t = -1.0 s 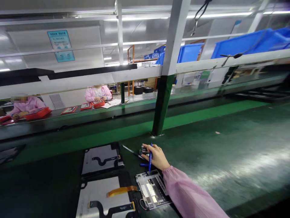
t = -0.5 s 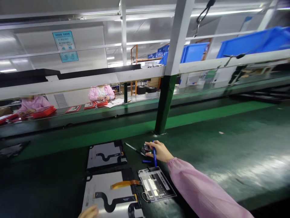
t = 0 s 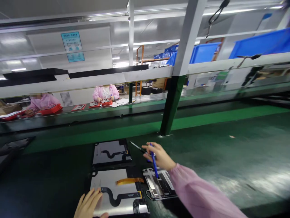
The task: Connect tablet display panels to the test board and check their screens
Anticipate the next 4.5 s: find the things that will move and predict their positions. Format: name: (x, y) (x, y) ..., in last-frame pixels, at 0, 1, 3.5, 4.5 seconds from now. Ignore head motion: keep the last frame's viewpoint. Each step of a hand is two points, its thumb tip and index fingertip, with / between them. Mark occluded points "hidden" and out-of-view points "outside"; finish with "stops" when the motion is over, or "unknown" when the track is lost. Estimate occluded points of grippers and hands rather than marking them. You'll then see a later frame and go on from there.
blue pen: (154, 162) (143, 179) (166, 184) (145, 185)
tablet display panel: hidden (116, 190) (118, 186) (117, 180)
orange ribbon cable: (130, 180) (127, 178) (137, 173) hidden
right hand: (145, 157)/(147, 157) (126, 177)/(134, 176) (154, 172)/(154, 172) (136, 176)/(137, 159)

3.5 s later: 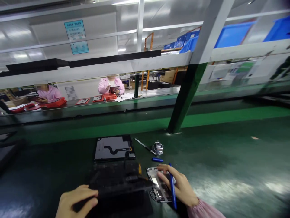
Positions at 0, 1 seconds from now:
blue pen: (173, 187) (148, 185)
tablet display panel: (119, 187) (118, 178)
left hand: (96, 194)/(98, 191) (93, 174)/(85, 159)
right hand: (159, 172)/(159, 172) (139, 176)/(140, 157)

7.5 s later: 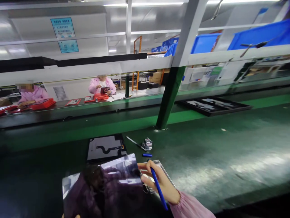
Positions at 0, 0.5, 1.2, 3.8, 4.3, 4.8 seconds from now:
blue pen: (158, 188) (155, 192) (152, 198) (150, 169) (161, 169) (155, 179)
tablet display panel: (104, 191) (110, 206) (104, 207) (76, 131) stops
tablet display panel: hidden hidden hidden (117, 178) (111, 191) (108, 194)
orange ribbon cable: (131, 176) (131, 176) (131, 176) (134, 168) (139, 169) (133, 175)

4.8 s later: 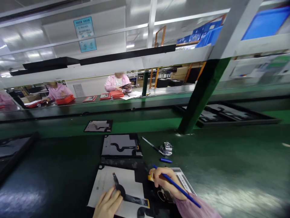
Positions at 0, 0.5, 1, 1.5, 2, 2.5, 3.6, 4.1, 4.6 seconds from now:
blue pen: (177, 187) (161, 188) (164, 190) (164, 190) (161, 191) (161, 192) (162, 191) (180, 188) (176, 181)
tablet display panel: (122, 190) (119, 192) (121, 190) (121, 190) (120, 191) (121, 191) (121, 191) (123, 188) (126, 185)
orange ribbon cable: (151, 177) (142, 182) (145, 183) (145, 181) (144, 183) (144, 183) (145, 183) (146, 171) (146, 171)
right hand: (157, 184)/(155, 187) (141, 177)/(145, 181) (145, 179)/(149, 181) (145, 179)/(151, 182) (143, 181)/(149, 185) (143, 181)/(150, 186) (144, 185)/(157, 186) (170, 174)/(166, 171) (166, 169)/(168, 174)

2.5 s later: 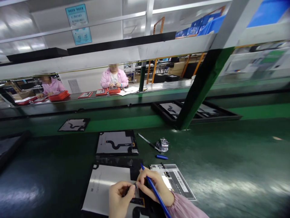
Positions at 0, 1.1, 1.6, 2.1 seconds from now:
blue pen: (155, 192) (156, 191) (174, 186) (171, 179)
tablet display panel: (114, 191) (114, 192) (116, 189) (119, 186)
orange ribbon cable: (137, 185) (138, 186) (139, 173) (139, 173)
left hand: (134, 184)/(135, 190) (131, 190)/(131, 184) unknown
right hand: (138, 181)/(144, 185) (138, 185)/(152, 185) (165, 171)/(161, 168) (161, 166)/(163, 171)

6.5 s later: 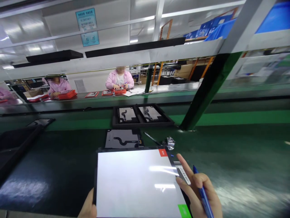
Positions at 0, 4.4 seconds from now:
blue pen: (203, 194) (214, 185)
tablet display panel: (141, 185) (140, 179)
clear protective film: (141, 183) (145, 134)
left hand: (94, 192)/(104, 178) (99, 172)/(101, 171)
right hand: (179, 175)/(196, 189) (182, 155)/(200, 164)

